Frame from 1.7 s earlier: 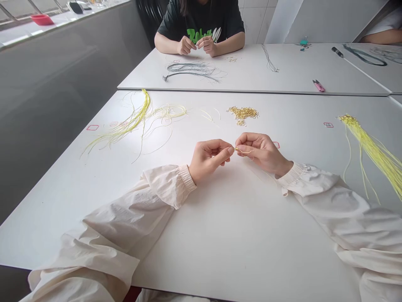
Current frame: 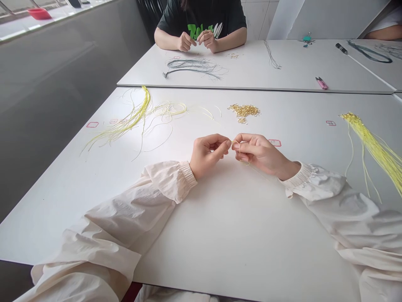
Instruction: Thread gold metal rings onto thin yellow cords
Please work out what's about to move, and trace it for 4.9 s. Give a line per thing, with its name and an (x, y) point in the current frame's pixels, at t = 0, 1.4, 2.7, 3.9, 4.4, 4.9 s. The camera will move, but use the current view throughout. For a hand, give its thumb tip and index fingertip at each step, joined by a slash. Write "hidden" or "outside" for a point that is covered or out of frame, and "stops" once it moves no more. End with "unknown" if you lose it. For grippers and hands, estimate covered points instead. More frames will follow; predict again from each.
thin yellow cord: (234, 146) (234, 142) (236, 147) (244, 156) (235, 146) (235, 145)
left hand: (233, 144)/(231, 149) (235, 142)/(232, 148) (237, 148)/(234, 155) (241, 155)/(237, 160) (235, 145)/(232, 151) (234, 149)/(234, 154)
right hand: (232, 146)/(237, 151) (239, 141)/(239, 144) (240, 152)/(239, 150) (239, 151)/(241, 155) (239, 152)/(239, 155) (239, 147)/(240, 152)

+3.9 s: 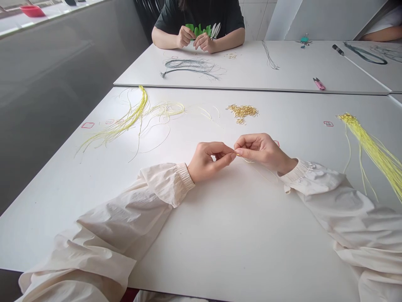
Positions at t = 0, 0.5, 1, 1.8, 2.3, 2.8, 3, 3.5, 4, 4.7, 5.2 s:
thin yellow cord: (241, 157) (232, 147) (232, 146) (234, 148) (221, 144) (198, 142) (199, 141) (202, 153) (220, 179) (225, 182) (225, 183)
left hand: (238, 156)/(234, 161) (232, 146)/(229, 152) (231, 150)/(231, 155) (233, 150)/(230, 156) (218, 132)/(218, 138) (181, 113)/(182, 117) (182, 113)/(183, 117) (189, 115)/(191, 118) (227, 149)/(226, 155) (227, 146)/(228, 154) (230, 151)/(228, 155)
right hand: (236, 152)/(238, 156) (236, 152)/(236, 156) (236, 148)/(237, 153) (234, 146)/(236, 151) (228, 155)/(233, 159) (221, 178)/(225, 183) (223, 182)/(226, 187) (224, 199)/(219, 201) (231, 147)/(230, 154) (230, 151)/(230, 155) (231, 152)/(231, 156)

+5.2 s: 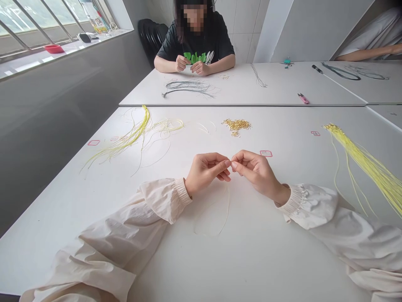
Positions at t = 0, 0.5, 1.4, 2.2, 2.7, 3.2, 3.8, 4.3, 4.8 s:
thin yellow cord: (229, 195) (228, 193) (222, 138) (227, 150) (230, 159) (229, 161) stops
left hand: (232, 163)/(230, 167) (229, 158)/(228, 162) (210, 143)/(209, 146) (221, 151)/(222, 151) (229, 159)/(230, 157) (230, 161)/(229, 155) (228, 158)/(232, 158) (233, 162)/(229, 171) (233, 168)/(232, 164)

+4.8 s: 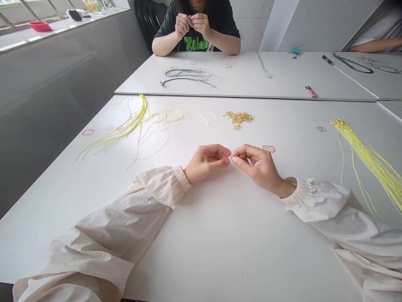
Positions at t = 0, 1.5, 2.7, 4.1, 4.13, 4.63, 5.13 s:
left hand: (232, 163)/(231, 159) (232, 158)/(227, 164) (233, 159)/(232, 161) (231, 155)/(232, 153) (231, 155)/(232, 152) (230, 155)/(228, 146) (230, 156)/(228, 147)

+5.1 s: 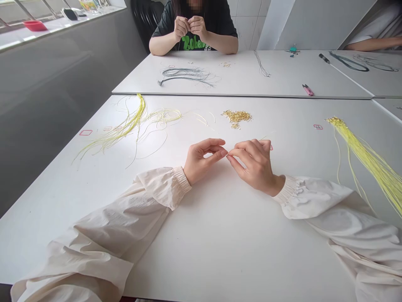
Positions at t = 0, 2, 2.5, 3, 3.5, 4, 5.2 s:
thin yellow cord: (227, 154) (346, 142) hidden hidden hidden hidden hidden
left hand: (228, 154)/(226, 145) (252, 267)/(252, 274) (253, 265)/(253, 271) (253, 251)/(256, 256) (208, 138)/(208, 128) (211, 150)/(216, 143) (199, 134)/(203, 137)
right hand: (232, 155)/(231, 157) (338, 112)/(344, 118) (251, 111)/(252, 109) (213, 135)/(214, 139) (222, 139)/(223, 138) (217, 144)/(218, 148) unknown

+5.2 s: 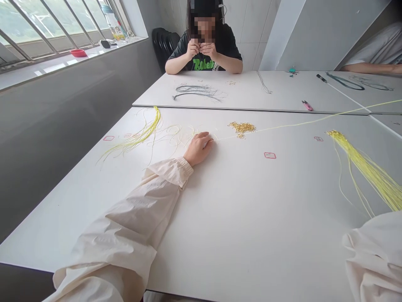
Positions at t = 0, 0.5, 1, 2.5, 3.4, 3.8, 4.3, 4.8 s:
thin yellow cord: hidden (277, 122) (190, 142) (177, 130) stops
left hand: (210, 141)/(213, 144) (222, 134)/(237, 138) (148, 139)/(144, 136) (233, 143)/(232, 150) (233, 144)/(233, 150) (234, 144)/(233, 150) (234, 144)/(233, 150) (230, 139)/(230, 144)

